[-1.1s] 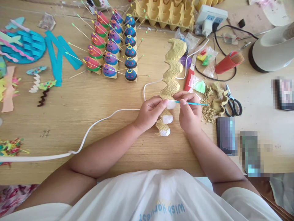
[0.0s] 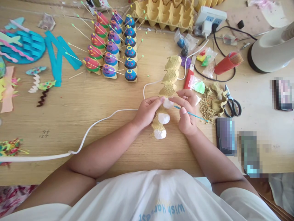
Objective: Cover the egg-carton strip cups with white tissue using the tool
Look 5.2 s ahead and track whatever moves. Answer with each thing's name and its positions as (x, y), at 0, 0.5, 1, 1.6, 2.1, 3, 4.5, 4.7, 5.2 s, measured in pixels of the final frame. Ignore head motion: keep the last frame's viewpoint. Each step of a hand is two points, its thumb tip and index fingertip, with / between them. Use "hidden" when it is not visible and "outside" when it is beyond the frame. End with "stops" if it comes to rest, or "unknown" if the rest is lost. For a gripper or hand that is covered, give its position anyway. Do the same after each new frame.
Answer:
yellow egg-carton strip: (167, 96) (167, 96) (167, 93) (169, 95) (167, 94) (166, 95) (162, 104) stops
thin blue sculpting tool: (190, 114) (193, 112) (195, 108) (198, 104) (194, 103) (181, 104) hidden (187, 107) (182, 116)
small clear bag of white clay: (197, 99) (197, 99) (197, 99) (197, 99) (197, 99) (197, 99) (196, 97) (181, 102) (173, 114)
left hand: (167, 94)/(167, 105) (167, 94)/(165, 104) (166, 89)/(163, 103) (164, 91)/(164, 102) (161, 92)/(162, 100) (158, 90)/(153, 88) (152, 104)/(155, 90) (154, 102)/(154, 95) (157, 110)/(158, 106)
right hand: (181, 108)/(167, 100) (187, 107)/(172, 97) unknown

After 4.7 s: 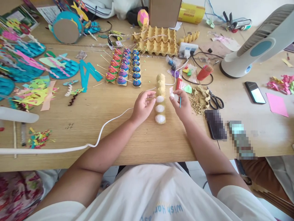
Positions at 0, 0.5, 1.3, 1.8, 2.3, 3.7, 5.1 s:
thin blue sculpting tool: (180, 101) (177, 107) (173, 109) (173, 110) (174, 113) (179, 111) (180, 109)
small clear bag of white clay: (174, 95) (169, 101) (163, 102) (166, 104) (166, 104) (168, 101) (168, 101)
left hand: (155, 99)/(155, 94) (158, 102)/(158, 101) (161, 105)/(160, 106) (163, 108)/(161, 109) (160, 104)/(158, 106) (159, 102)/(162, 102) (161, 105)/(162, 104)
right hand: (170, 96)/(174, 95) (168, 104)/(168, 102) (167, 106)/(164, 106) (164, 108)/(164, 109) (165, 110)/(165, 110) (168, 104)/(168, 99) (168, 107)/(167, 100)

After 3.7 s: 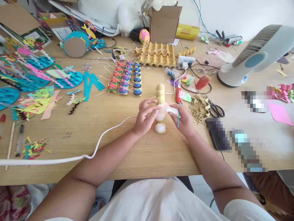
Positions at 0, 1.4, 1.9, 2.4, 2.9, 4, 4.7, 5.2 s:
thin blue sculpting tool: (178, 119) (179, 118) (182, 121) (179, 117) (183, 116) (180, 119) (180, 120) (181, 124)
small clear bag of white clay: (167, 110) (167, 110) (170, 111) (166, 111) (168, 114) (168, 114) (170, 115) (171, 117)
left hand: (158, 111)/(161, 110) (160, 113)/(161, 113) (161, 114)/(160, 114) (161, 113)/(159, 114) (163, 115)/(163, 116) (163, 117)/(164, 111) (165, 121)/(165, 113) (166, 123)/(166, 114)
right hand: (167, 113)/(167, 108) (167, 116)/(166, 108) (170, 112)/(171, 118) (167, 115)/(167, 107) (174, 107)/(176, 115) (171, 111)/(166, 111) (169, 114)/(166, 115) (167, 113)/(169, 123)

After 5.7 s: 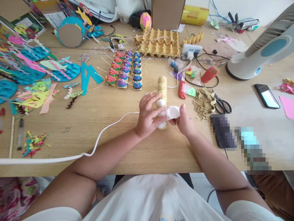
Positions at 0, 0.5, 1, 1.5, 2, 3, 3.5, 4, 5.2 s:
thin blue sculpting tool: (186, 119) (187, 117) (189, 116) (189, 115) (189, 115) (180, 116) (182, 117) (181, 120) (191, 112)
small clear bag of white clay: (172, 112) (170, 112) (172, 110) (171, 111) (169, 112) (170, 115) (170, 115) (170, 117) (180, 103)
left hand: (167, 118)/(167, 108) (164, 116)/(166, 109) (164, 116)/(165, 107) (165, 114)/(165, 112) (162, 111)/(162, 113) (170, 119)/(171, 111) (169, 119)/(173, 110) (173, 121)/(171, 115) (155, 104)/(157, 98)
right hand: (182, 102)/(170, 120) (170, 108)/(172, 116) (174, 106)/(173, 114) (174, 105)/(169, 111) (175, 106)/(171, 110) (174, 107)/(175, 112) (176, 107)/(175, 112) (176, 109)/(175, 114) (181, 100)/(181, 104)

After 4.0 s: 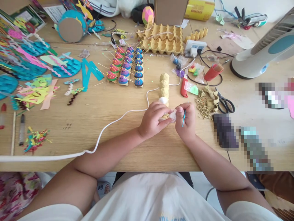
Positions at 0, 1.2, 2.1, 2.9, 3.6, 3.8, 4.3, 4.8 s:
thin blue sculpting tool: (184, 118) (194, 110) (187, 112) (188, 112) (188, 113) (188, 112) (191, 110) (187, 112)
small clear bag of white clay: (173, 115) (183, 101) (173, 104) (173, 109) (173, 108) (174, 109) stops
left hand: (175, 119)/(173, 113) (158, 102)/(160, 95) (167, 109)/(163, 105) (169, 111)/(164, 110) (165, 113)/(163, 111) (164, 110)/(166, 108) (169, 114)/(171, 111) (168, 113)/(169, 107)
right hand: (179, 107)/(178, 112) (184, 97)/(184, 102) (173, 107)/(172, 102) (177, 106)/(170, 106) (174, 107)/(171, 106) (175, 108)/(172, 106) (176, 108)/(175, 109) (171, 107)/(174, 109)

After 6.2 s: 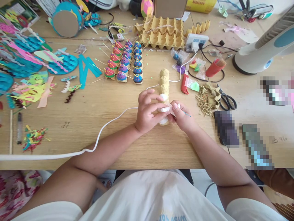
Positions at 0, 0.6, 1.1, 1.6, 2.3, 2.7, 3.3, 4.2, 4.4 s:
thin blue sculpting tool: (187, 114) (195, 110) (187, 110) (184, 113) (188, 110) (188, 111) (184, 113) (191, 110) (189, 109)
small clear bag of white clay: (174, 109) (176, 108) (176, 99) (170, 102) stops
small piece of white clay: (165, 109) (163, 104) (154, 91) (155, 93) (159, 94) (159, 96) (162, 97) (160, 95) (161, 95)
left hand: (168, 110)/(164, 107) (167, 106)/(165, 105) (156, 93)/(155, 92) (164, 103)/(158, 91) (165, 103)/(161, 92) (164, 102)/(161, 94) (167, 105)/(165, 95) (167, 105)/(163, 94) (168, 108)/(163, 95)
right hand: (172, 101)/(170, 113) (177, 98)/(179, 109) (173, 101)/(175, 98) (169, 105)/(169, 102) (174, 104)/(171, 102) (172, 104)/(170, 104) (169, 106)/(169, 106) (176, 101)/(175, 102) (175, 102)/(174, 102)

